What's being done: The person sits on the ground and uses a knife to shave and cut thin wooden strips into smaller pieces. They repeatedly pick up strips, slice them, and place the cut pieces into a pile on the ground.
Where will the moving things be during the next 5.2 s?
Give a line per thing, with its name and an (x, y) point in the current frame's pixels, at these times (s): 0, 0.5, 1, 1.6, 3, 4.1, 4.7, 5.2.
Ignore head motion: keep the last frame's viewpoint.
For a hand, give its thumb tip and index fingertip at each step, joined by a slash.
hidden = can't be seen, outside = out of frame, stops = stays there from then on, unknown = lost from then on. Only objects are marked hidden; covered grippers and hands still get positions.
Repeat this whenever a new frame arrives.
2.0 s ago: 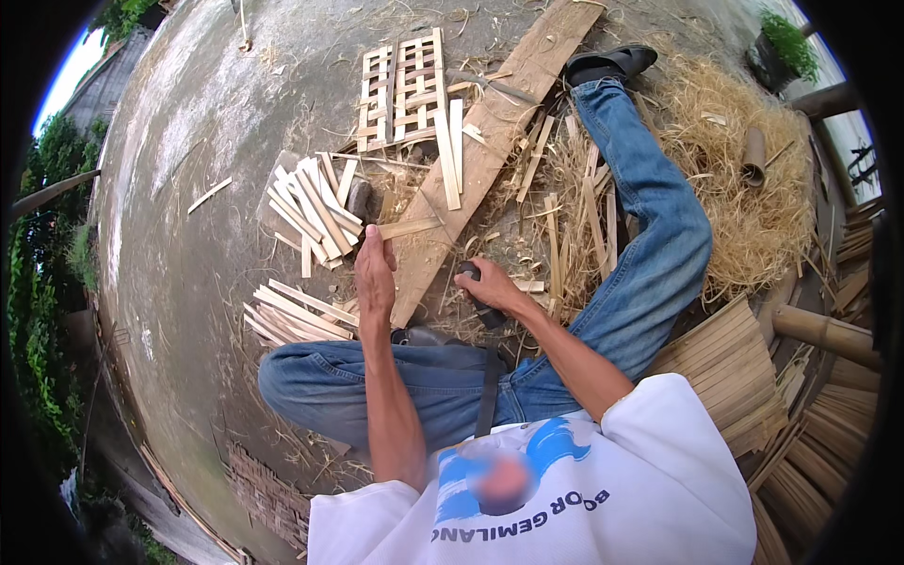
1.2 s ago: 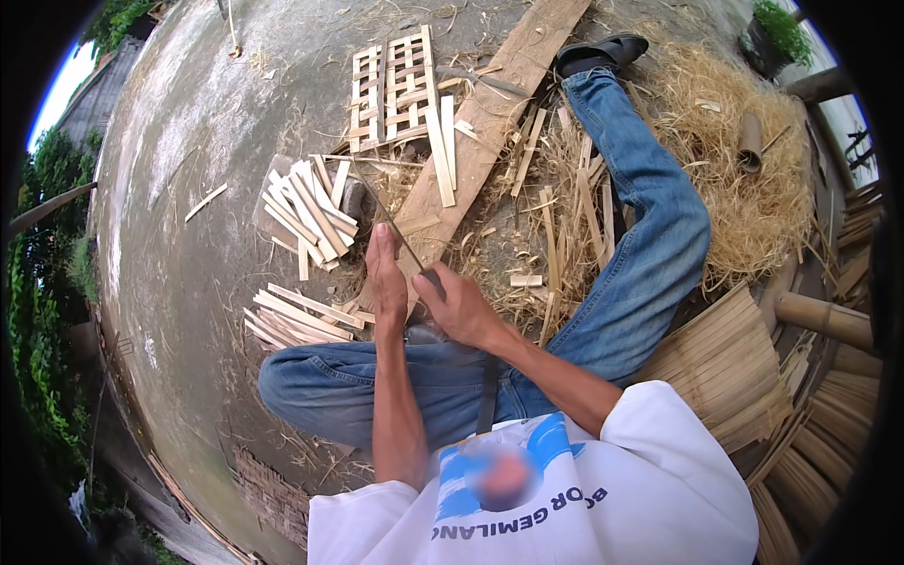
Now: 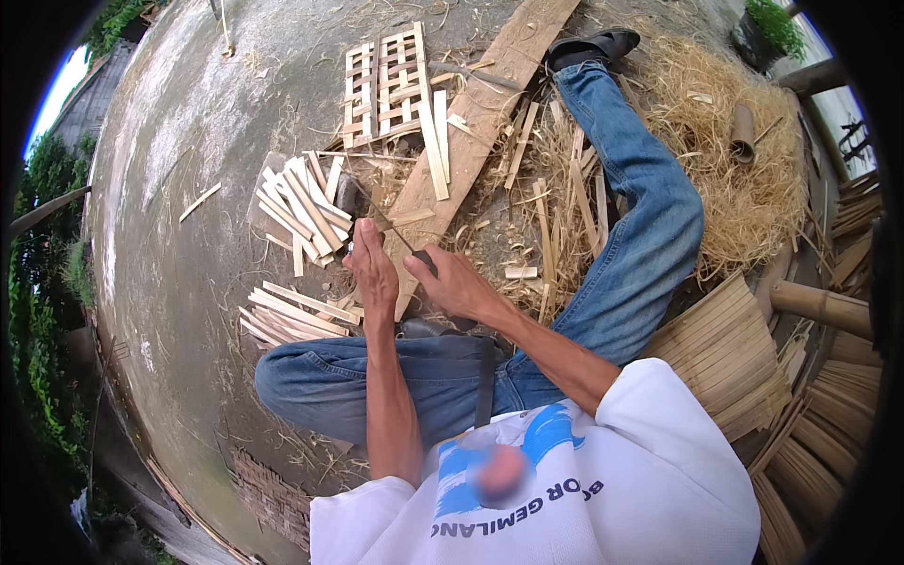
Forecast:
black-handled knife: (397, 234) (426, 249) (452, 245) (400, 259) (402, 260) (421, 265) (442, 248) (409, 258)
thin bamboo strip: (400, 220) (393, 226) (392, 228) (381, 229) stops
left hand: (363, 235)/(383, 237) (356, 229)/(371, 238) (356, 227)/(371, 241) (349, 236)/(360, 252) (341, 232)/(359, 247) (341, 234)/(362, 248) (347, 227)/(367, 240) (346, 230)/(371, 247)
right hand: (408, 263)/(427, 269) (430, 272)/(449, 280) (457, 270)/(471, 278) (424, 289)/(441, 295) (419, 287)/(439, 300) (428, 291)/(446, 296) (441, 272)/(460, 287) (434, 287)/(452, 293)

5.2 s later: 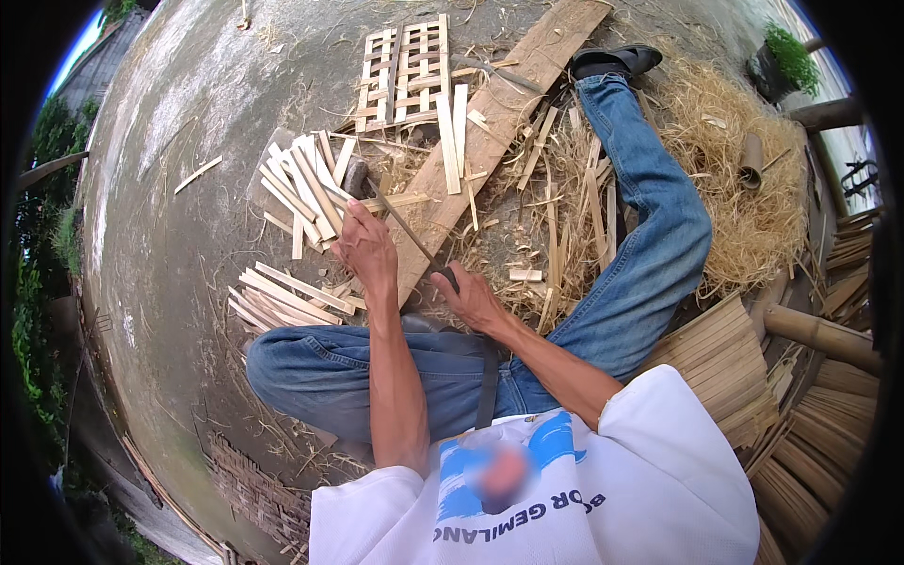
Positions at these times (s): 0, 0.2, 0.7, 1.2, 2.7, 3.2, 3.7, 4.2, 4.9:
black-handled knife: (415, 240) (443, 236) (440, 238) (448, 235) (481, 181) (449, 193) (518, 132) (436, 222) (433, 212)
thin bamboo strip: (393, 202) (388, 204) (390, 207) (394, 205) (403, 174) (452, 147) (460, 199) (475, 196) (462, 225)
left hand: (356, 203)/(379, 224) (356, 202)/(375, 223) (353, 204)/(374, 226) (361, 198)/(378, 220) (436, 202)/(438, 211) (442, 207)/(457, 218) (448, 261)/(457, 276) (454, 257)/(462, 268) (447, 282)/(458, 295)
right hand: (440, 272)/(455, 280) (447, 260)/(460, 268) (446, 265)/(460, 274) (449, 262)/(466, 271) (454, 224)/(460, 225) (483, 229)/(499, 229) (532, 179)/(544, 190) (481, 234)/(497, 231) (483, 228)/(498, 229)

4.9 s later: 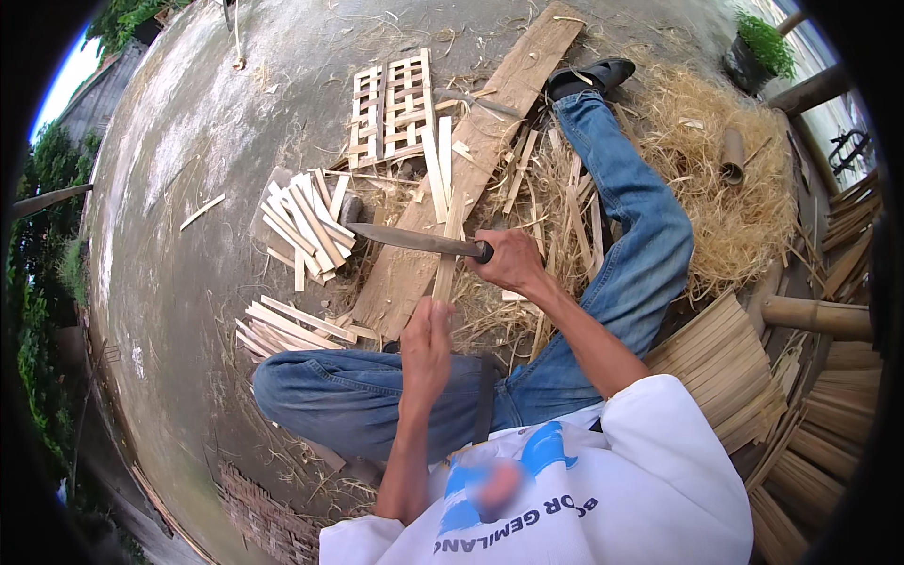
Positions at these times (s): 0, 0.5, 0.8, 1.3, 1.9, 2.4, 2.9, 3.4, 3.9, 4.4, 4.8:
black-handled knife: (424, 242) (468, 188) (441, 204) (433, 249) (430, 266) (488, 196) (461, 211) (442, 246) (391, 260) (392, 263) (415, 265)
thin bamboo strip: (449, 251) (457, 259) (455, 251) (456, 245) (448, 255) (430, 260) (390, 237) (384, 234) (395, 241) (395, 243) (388, 244)
left hand: (438, 305)/(450, 317) (443, 311)/(459, 323) (453, 283)/(470, 298) (451, 297)/(463, 314) (452, 301)/(462, 314) (436, 303)/(453, 303) (351, 226)/(367, 214) (349, 229)/(357, 227) (368, 248)/(380, 258) (368, 252)/(378, 252) (361, 255)/(375, 253)
right hand: (472, 253)/(487, 253) (477, 239)/(463, 230) (473, 258)/(477, 253) (489, 266)/(502, 265) (480, 279)/(491, 272) (495, 234)/(505, 246) (449, 259)/(457, 266) (442, 282)/(460, 278) (403, 281)/(419, 287) (411, 289)/(424, 291) (419, 294)/(437, 298)

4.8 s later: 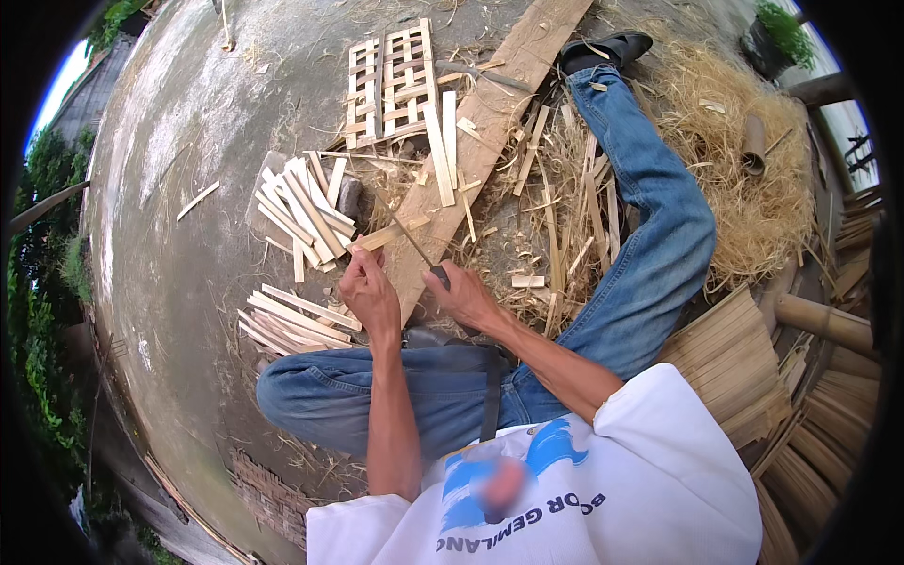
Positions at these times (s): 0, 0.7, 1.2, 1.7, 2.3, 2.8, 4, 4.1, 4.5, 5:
black-handled knife: (420, 251) (438, 240) (437, 253) (440, 248) (438, 243) (433, 232) (442, 245) (438, 239) (431, 230) (420, 223)
thin bamboo strip: (390, 233) (398, 231) (389, 237) (386, 233) (395, 248) (398, 238) (397, 231) (392, 232) (389, 230) (404, 208)
left hand: (362, 247)/(376, 242) (359, 238)/(373, 230) (356, 241)/(372, 233) (358, 236)/(372, 230) (346, 228)/(362, 230) (391, 218)/(398, 237) (426, 235)/(426, 242) (415, 230)/(419, 236) (386, 227)/(397, 245) (437, 225)/(441, 241)
right hand: (425, 283)/(443, 286) (443, 269)/(462, 274) (443, 283)/(460, 290) (454, 277)/(469, 283) (453, 242)/(461, 225) (451, 249)/(454, 272) (458, 244)/(436, 275) (454, 249)/(437, 265) (454, 246)/(447, 253) (459, 244)/(455, 251)

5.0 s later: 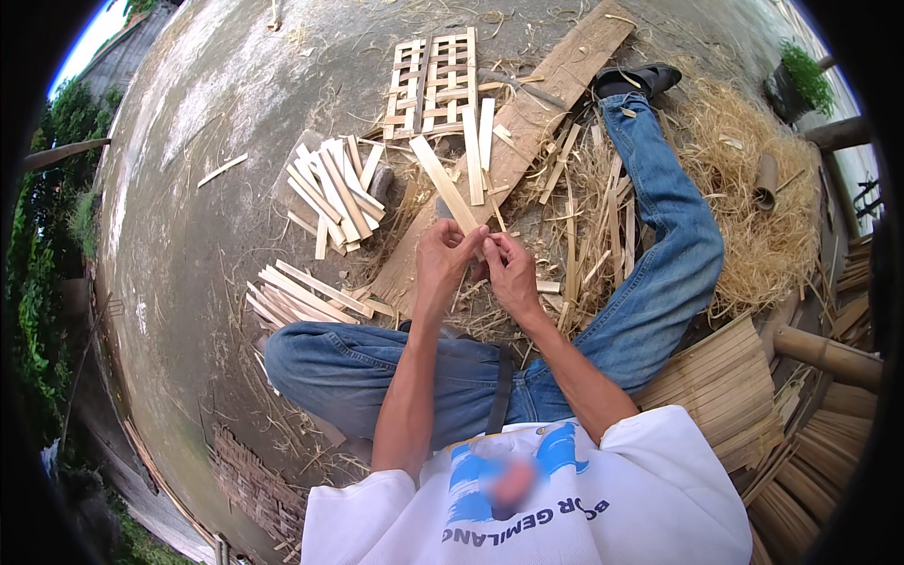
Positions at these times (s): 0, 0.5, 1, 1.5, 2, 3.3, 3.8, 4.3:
black-handled knife: (449, 215) (456, 229) (468, 259) (482, 261) (463, 238) (470, 244) (445, 252) (465, 242)
thin bamboo strip: (446, 189) (448, 195) (433, 201) (362, 186) (322, 192) hidden hidden hidden
thin bamboo strip: (473, 155) (473, 155) (473, 155) (473, 155) (473, 155) (384, 216) (397, 222) (409, 219)
left hand: (467, 218)/(466, 235) (417, 210)/(418, 214) (444, 220)/(439, 222) (424, 201)/(418, 200) (378, 204)/(375, 199) (354, 215)/(345, 206) (389, 220)/(377, 208) (395, 216)/(385, 202)
right hand: (485, 239)/(479, 247) (488, 238)/(481, 244) (480, 246)/(478, 248) (417, 228)/(416, 228) (452, 209)/(457, 211) (493, 292)/(506, 255) (450, 288)/(463, 284) (465, 285)/(477, 284)

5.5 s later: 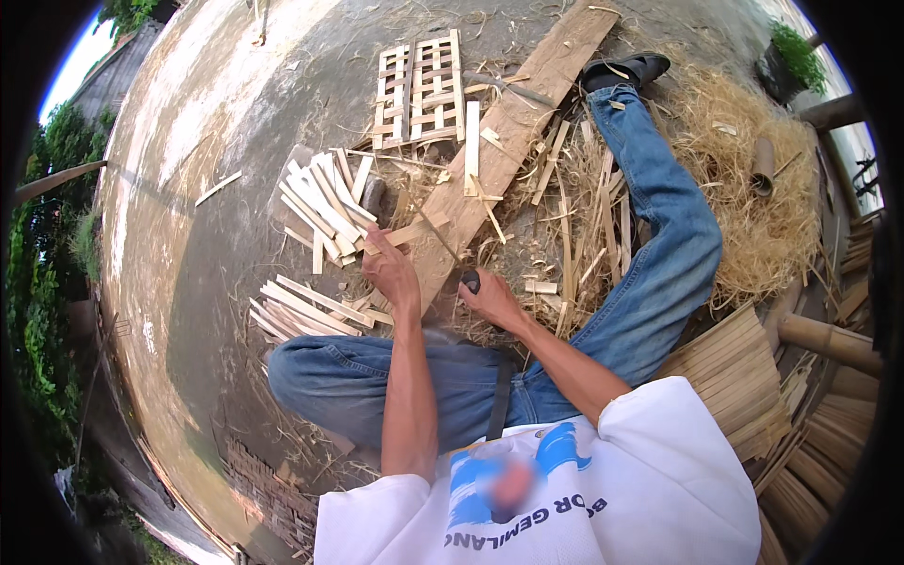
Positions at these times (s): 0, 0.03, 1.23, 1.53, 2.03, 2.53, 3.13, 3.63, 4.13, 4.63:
black-handled knife: (448, 249) (447, 247) (439, 255) (454, 243) (423, 242) (465, 232) (448, 207) (536, 142) (512, 164) (488, 208)
thin bamboo strip: (405, 234) (403, 234) (402, 226) (401, 228) (398, 230) (403, 219) (417, 170) (458, 180) (468, 180) (427, 229)
left hand: (371, 226)/(393, 234) (370, 226)/(393, 233) (376, 228)/(378, 225) (377, 229)/(377, 227) (386, 226)/(394, 240) (398, 212)/(395, 214) (427, 206)/(436, 215) (453, 216)/(465, 226) (461, 223)/(470, 233) (419, 251)/(408, 248)
right hand: (456, 288)/(470, 288) (459, 286)/(473, 286) (451, 290)/(463, 287) (471, 279)/(482, 277) (447, 281)/(458, 279) (482, 271)/(491, 272) (486, 244)/(504, 242) (553, 186)/(567, 194) (542, 214)/(556, 218) (500, 243)/(518, 244)

